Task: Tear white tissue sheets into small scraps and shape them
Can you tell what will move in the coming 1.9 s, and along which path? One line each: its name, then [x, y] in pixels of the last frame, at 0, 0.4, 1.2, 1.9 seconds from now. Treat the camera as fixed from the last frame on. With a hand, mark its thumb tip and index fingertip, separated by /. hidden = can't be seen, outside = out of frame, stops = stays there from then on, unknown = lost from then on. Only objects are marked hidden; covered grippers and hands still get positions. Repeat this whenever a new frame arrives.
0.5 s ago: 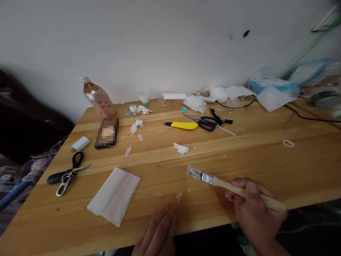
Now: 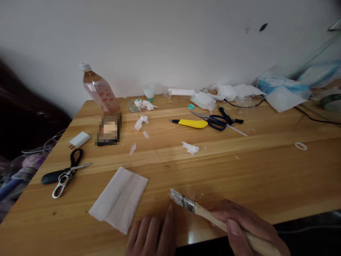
wooden-handled paintbrush: [221, 223] [215, 222] [209, 214] [202, 212]
right hand: [226, 219]/[219, 218] [218, 216]/[210, 218] [210, 206]/[204, 211] [203, 204]/[197, 212]

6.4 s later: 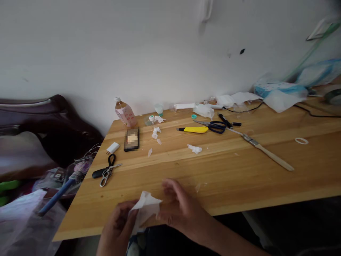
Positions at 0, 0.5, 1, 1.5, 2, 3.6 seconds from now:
white tissue sheet: [143, 211] [189, 237] [212, 208] [205, 191] [206, 194] [205, 194]
right hand: [160, 219]/[162, 189] [214, 226]/[209, 231] [217, 186]/[212, 186] [209, 173]/[204, 165] [212, 187]/[199, 183] [213, 200]/[202, 189]

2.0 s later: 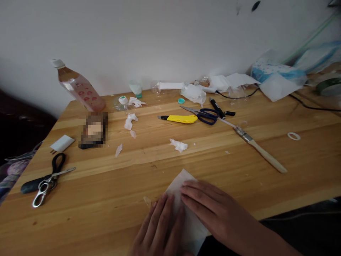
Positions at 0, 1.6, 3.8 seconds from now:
left hand: [189, 252]/[182, 209] [173, 240]/[180, 213] [174, 231]/[182, 210]
right hand: [196, 206]/[179, 198] [196, 221]/[183, 205] [197, 214]/[185, 203]

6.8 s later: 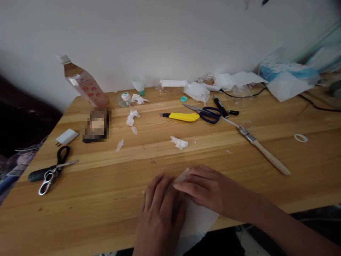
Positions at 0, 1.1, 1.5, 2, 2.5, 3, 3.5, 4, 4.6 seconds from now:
left hand: [175, 200]/[178, 185] [175, 200]/[179, 192] stops
right hand: [188, 196]/[175, 188] [191, 199]/[181, 195] [192, 199]/[182, 196] [192, 196]/[182, 193] [193, 197]/[182, 196] [192, 198]/[179, 195] [190, 197]/[177, 193] [190, 198]/[177, 193] [196, 206]/[183, 200]

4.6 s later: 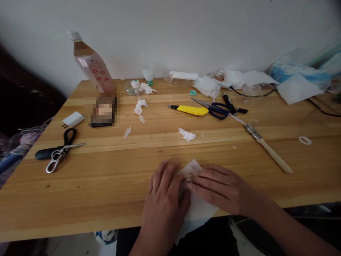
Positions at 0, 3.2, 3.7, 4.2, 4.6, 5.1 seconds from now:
wooden-handled paintbrush: [269, 149] [269, 149] [291, 132] [335, 99] [289, 97] [293, 92]
white tissue sheet: [194, 200] [184, 194] [199, 196] [214, 199] [214, 199] hidden
right hand: [204, 191]/[190, 186] [223, 141]/[220, 143] unknown

